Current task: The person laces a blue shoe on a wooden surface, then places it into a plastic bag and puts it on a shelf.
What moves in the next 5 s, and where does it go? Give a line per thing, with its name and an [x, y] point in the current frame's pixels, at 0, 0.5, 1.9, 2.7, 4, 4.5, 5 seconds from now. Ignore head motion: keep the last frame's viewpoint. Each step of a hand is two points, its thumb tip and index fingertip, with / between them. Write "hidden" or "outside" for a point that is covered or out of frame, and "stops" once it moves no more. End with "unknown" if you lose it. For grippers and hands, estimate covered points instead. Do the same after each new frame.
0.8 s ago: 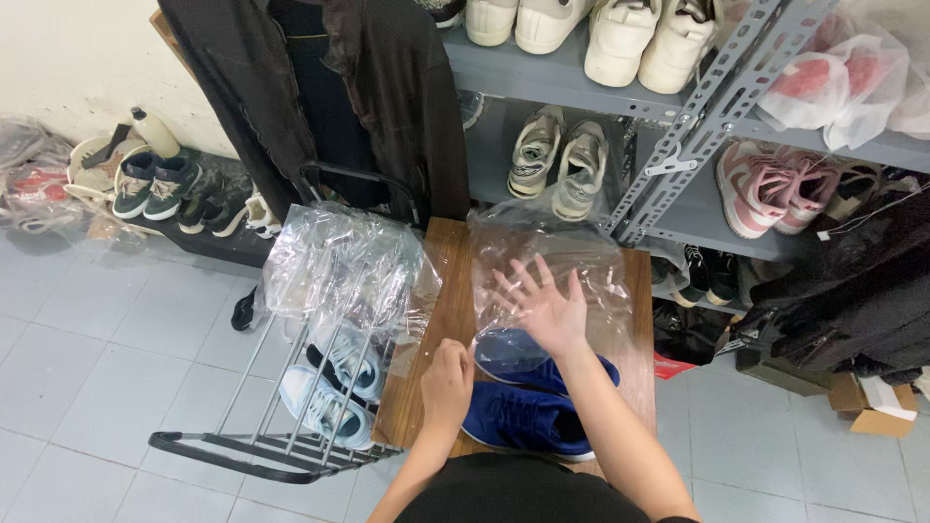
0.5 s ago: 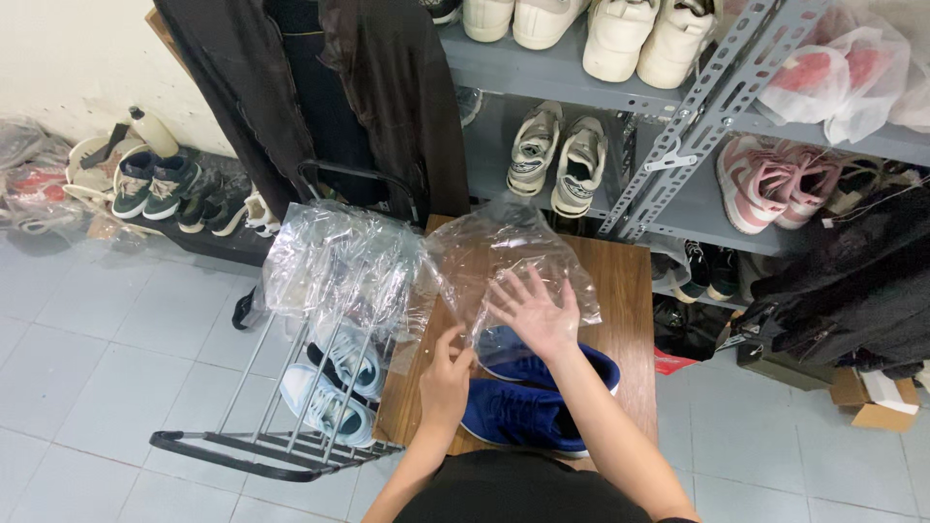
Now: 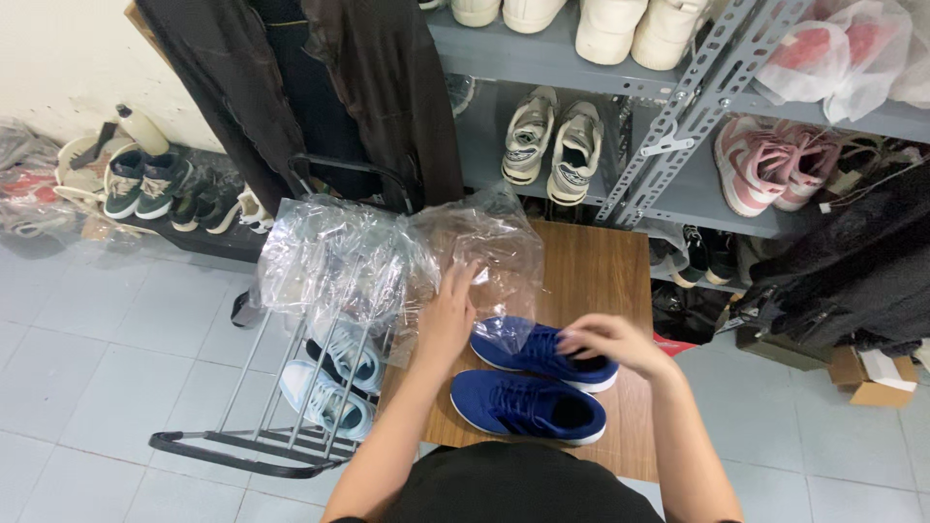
clear plastic bag: [477, 264] [479, 261] [512, 269] [496, 268] [500, 282] [487, 288] [479, 297]
dark blue sneaker: [543, 354] [589, 353] [526, 270] [518, 249] [501, 263] stops
dark blue sneaker: [526, 407] [526, 407] [526, 407] [526, 407] [566, 387] [483, 305] [453, 294]
left hand: [467, 303]/[471, 264] [481, 295]/[494, 254] [546, 370]/[576, 326] [480, 350]/[511, 314] [488, 351]/[476, 349] [508, 373]/[507, 364] [445, 402]/[443, 392]
right hand: [581, 337]/[569, 337] [653, 358]/[652, 350] [588, 307]/[558, 323] [553, 282]/[547, 272] [633, 402]/[622, 392] [532, 330]/[528, 344] [501, 388]/[494, 375]

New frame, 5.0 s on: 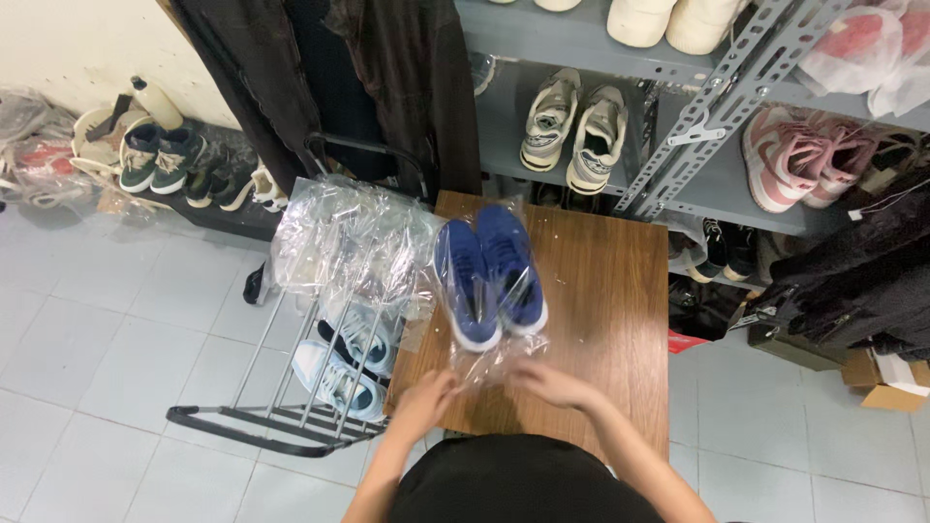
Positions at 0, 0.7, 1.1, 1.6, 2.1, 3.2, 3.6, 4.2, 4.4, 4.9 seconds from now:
clear plastic bag: [491, 288] [483, 320] [518, 330] [577, 375] [564, 308] [725, 196] [725, 162] [721, 149] [718, 156] [707, 171]
dark blue sneaker: [511, 269] [522, 329] [544, 352] [609, 386] [586, 309] [771, 139] [770, 108] [765, 93] [763, 102] [732, 127]
dark blue sneaker: [465, 283] [461, 302] [517, 302] [606, 357] [593, 318] [753, 197] [752, 160] [744, 147] [740, 151] [729, 164]
left hand: [453, 391]/[451, 381] [464, 363]/[423, 350] [467, 325]/[452, 298] [544, 315]/[543, 292] [521, 277]/[491, 259] [699, 237]/[666, 217] [708, 173]/[683, 159] [706, 163]/[701, 174] [703, 160]/[691, 169] [641, 198]/[639, 196]
right hand: [510, 380]/[503, 367] [502, 261]/[521, 237] [564, 297]/[574, 299] [646, 394]/[608, 390] [599, 372]/[573, 372] [744, 249]/[728, 249] [748, 186]/[733, 188] [732, 163]/[718, 163] [729, 159]/[711, 164] [728, 169]/[711, 175]

